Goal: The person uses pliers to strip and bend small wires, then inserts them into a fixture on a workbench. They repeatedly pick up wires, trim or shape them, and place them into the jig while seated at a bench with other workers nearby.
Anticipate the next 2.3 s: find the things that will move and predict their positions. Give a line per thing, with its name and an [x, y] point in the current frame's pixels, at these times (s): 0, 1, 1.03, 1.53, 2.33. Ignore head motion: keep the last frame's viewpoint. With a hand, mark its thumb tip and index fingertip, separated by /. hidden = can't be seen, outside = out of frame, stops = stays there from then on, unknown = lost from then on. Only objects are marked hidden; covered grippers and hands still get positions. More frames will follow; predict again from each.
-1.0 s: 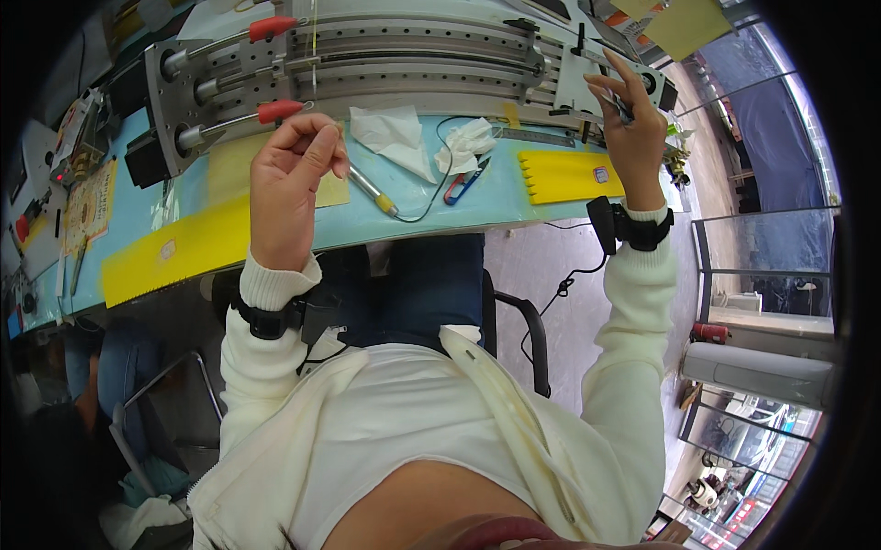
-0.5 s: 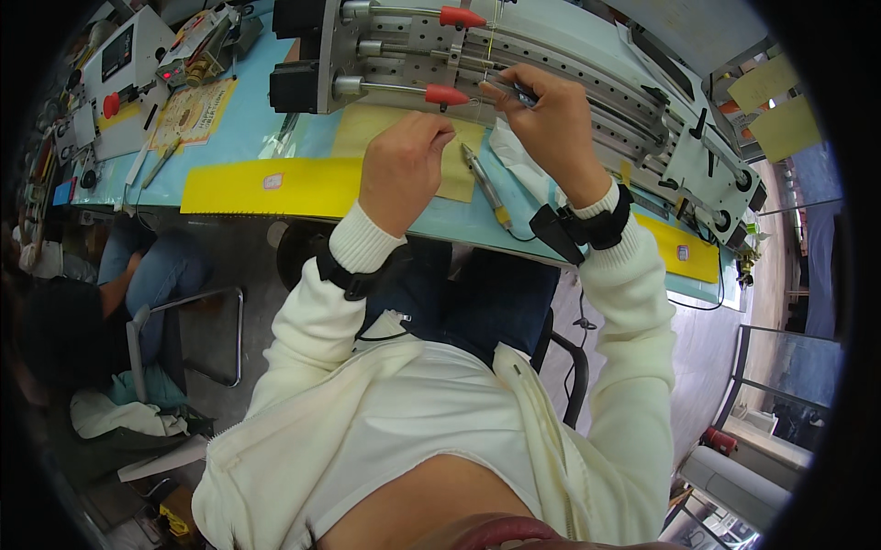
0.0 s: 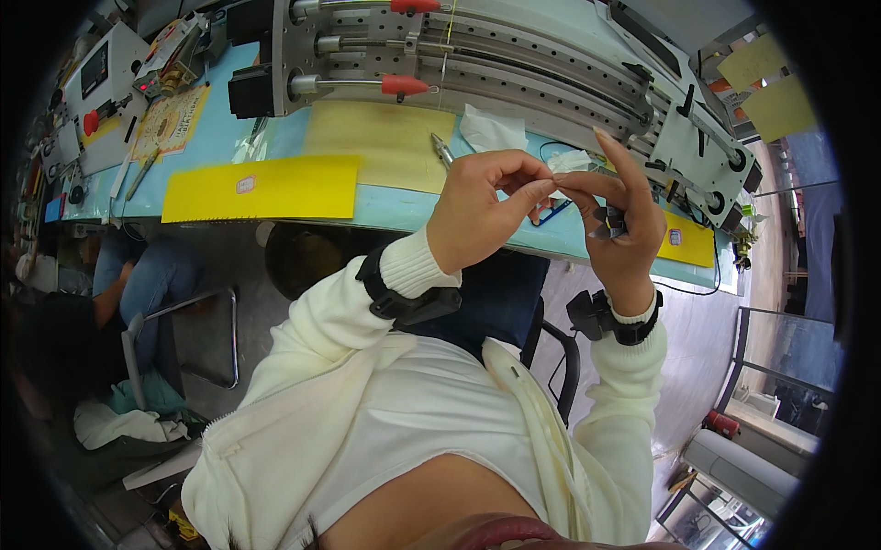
small metal snips: [610, 220] [695, 251] [698, 260] [700, 332] [725, 328]
yellow notched card with label: [670, 235] [670, 235] [670, 235] [680, 244] [693, 253]
left hand: [548, 190]/[548, 184] [619, 209]/[621, 188] [621, 218]/[624, 197] [621, 247]/[638, 206] [566, 295]/[599, 198]
right hand: [569, 190]/[593, 132] [684, 225]/[709, 223] [686, 235]/[710, 232] [699, 306]/[712, 305] [727, 305]/[734, 305]

